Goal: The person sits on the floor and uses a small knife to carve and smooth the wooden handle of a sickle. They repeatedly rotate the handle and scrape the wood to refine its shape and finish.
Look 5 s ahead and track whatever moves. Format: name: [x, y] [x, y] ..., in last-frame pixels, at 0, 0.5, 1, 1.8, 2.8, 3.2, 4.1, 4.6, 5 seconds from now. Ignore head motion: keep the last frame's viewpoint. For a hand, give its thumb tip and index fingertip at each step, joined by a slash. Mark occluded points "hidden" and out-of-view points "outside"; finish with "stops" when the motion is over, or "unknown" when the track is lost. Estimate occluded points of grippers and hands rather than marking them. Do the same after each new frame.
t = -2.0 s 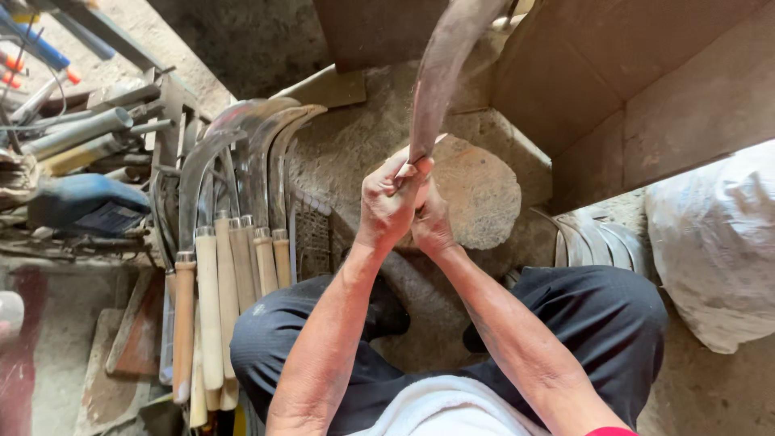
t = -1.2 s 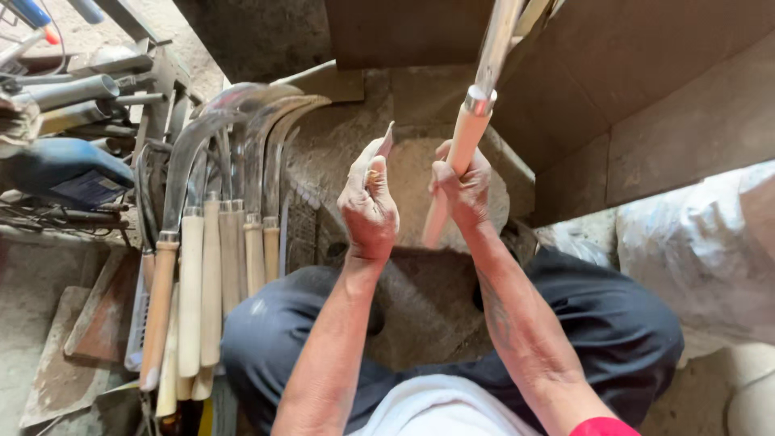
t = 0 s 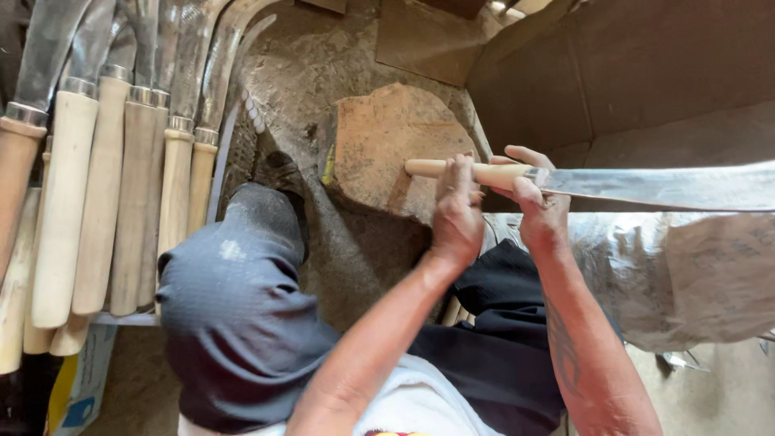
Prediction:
sickle with pale wooden handle: [542, 180] [556, 176] [549, 186] [560, 189] [552, 184] [525, 138] [391, 130] [391, 115] [398, 117]
left hand: [472, 198]/[473, 160] [464, 195]/[463, 157] [455, 205]/[455, 166] [463, 188]/[467, 151] [453, 204]/[457, 166] [433, 203]/[420, 176] [391, 228]/[387, 227] [366, 205]/[352, 174] [363, 196]/[353, 165]
right hand: [521, 183]/[514, 158] [540, 176]/[531, 163] [527, 191]/[520, 172] [541, 195]/[531, 175] [531, 193]/[524, 169] [504, 141]/[497, 147] [393, 231]/[375, 232] [420, 176]/[417, 151] [370, 188]/[371, 156]

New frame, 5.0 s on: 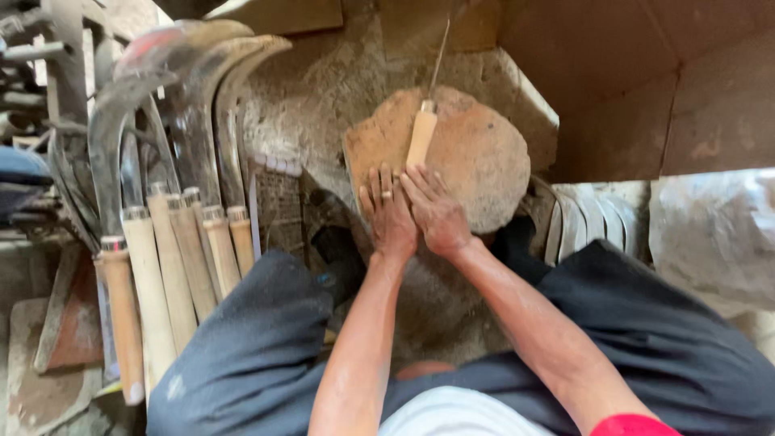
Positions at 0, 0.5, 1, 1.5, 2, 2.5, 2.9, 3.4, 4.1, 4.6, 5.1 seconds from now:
right hand: [417, 192]/[408, 159] [420, 177]/[414, 142] [417, 174]/[412, 139] [408, 178]/[404, 142] [414, 169]/[413, 135] [409, 177]/[403, 145] [407, 174]/[403, 139] [411, 163]/[412, 128] [414, 165]/[408, 135] [415, 172]/[409, 139] [420, 164]/[414, 133]

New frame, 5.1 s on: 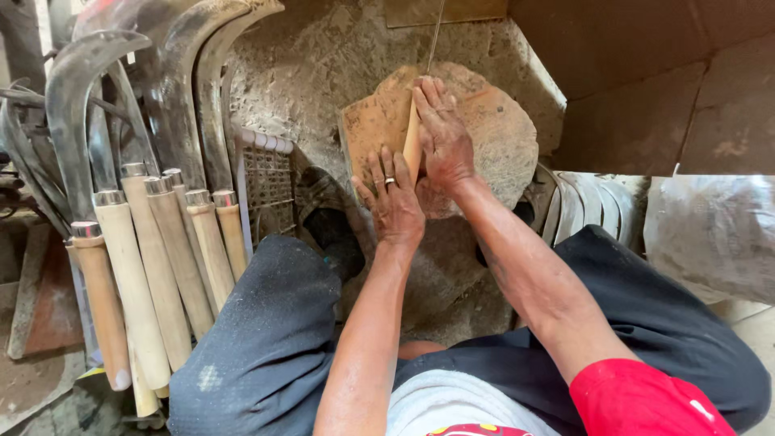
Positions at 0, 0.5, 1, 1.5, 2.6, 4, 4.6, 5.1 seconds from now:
sickle with pale wooden handle: [425, 81] [429, 83] [433, 79] [435, 82] [440, 79] stops
left hand: [411, 186]/[396, 156] [418, 183]/[399, 157] [423, 193]/[402, 162] [424, 193]/[405, 165] [431, 191]/[403, 164] [431, 195]/[412, 168] stops
right hand: [421, 146]/[415, 111] [422, 157]/[414, 123] [430, 139]/[426, 102] [424, 156]/[419, 121] [438, 134]/[432, 101] [439, 152]/[428, 120] stops

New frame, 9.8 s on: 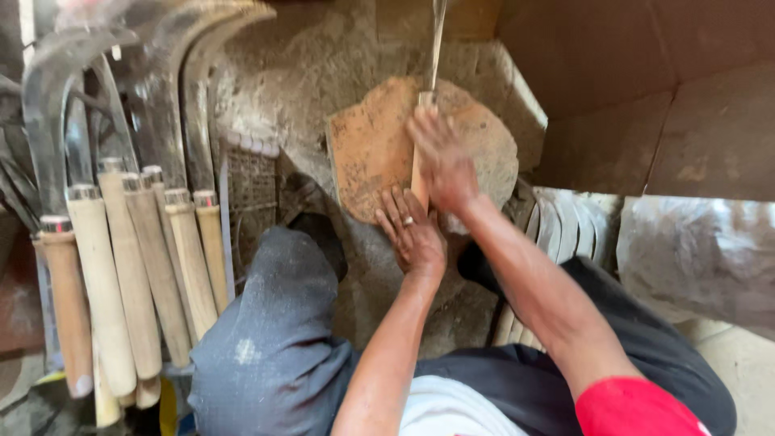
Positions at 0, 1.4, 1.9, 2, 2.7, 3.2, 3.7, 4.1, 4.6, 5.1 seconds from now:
sickle with pale wooden handle: [427, 99] [432, 100] [439, 97] [437, 94] [433, 97] [431, 99] [424, 89] [426, 89] [509, 31] [425, 88]
left hand: [432, 212]/[405, 190] [438, 220]/[415, 191] [441, 219]/[421, 193] [440, 220]/[421, 193] [443, 218]/[411, 190] [427, 211]/[394, 182] [417, 200]/[393, 183] [408, 200]/[396, 187] [450, 150]/[423, 115] [409, 165]/[375, 112]
right hand: [429, 170]/[413, 133] [428, 167]/[416, 129] [436, 166]/[419, 131] [438, 163]/[422, 126] [428, 172]/[413, 130] [419, 172]/[409, 136] [432, 172]/[446, 125] [409, 115]/[416, 105] [452, 64]/[458, 49] [386, 91]/[399, 91]

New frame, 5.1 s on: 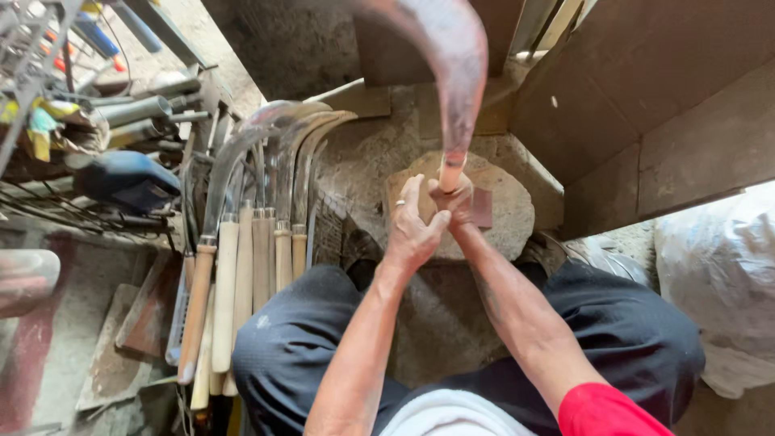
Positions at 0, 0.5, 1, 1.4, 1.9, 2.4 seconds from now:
sickle with pale wooden handle: [453, 161] [427, 177] [448, 142] [432, 108] outside [290, 121]
left hand: [443, 212]/[416, 176] [453, 178]/[437, 168] [452, 191]/[447, 188] [458, 209]/[446, 201] [407, 220]/[383, 188] [324, 239]/[296, 236]
right hand: [424, 165]/[434, 165] [416, 211]/[426, 189] [441, 206]/[435, 184] [427, 158]/[413, 146] [426, 31]/[395, 52] [294, 152]/[295, 148]

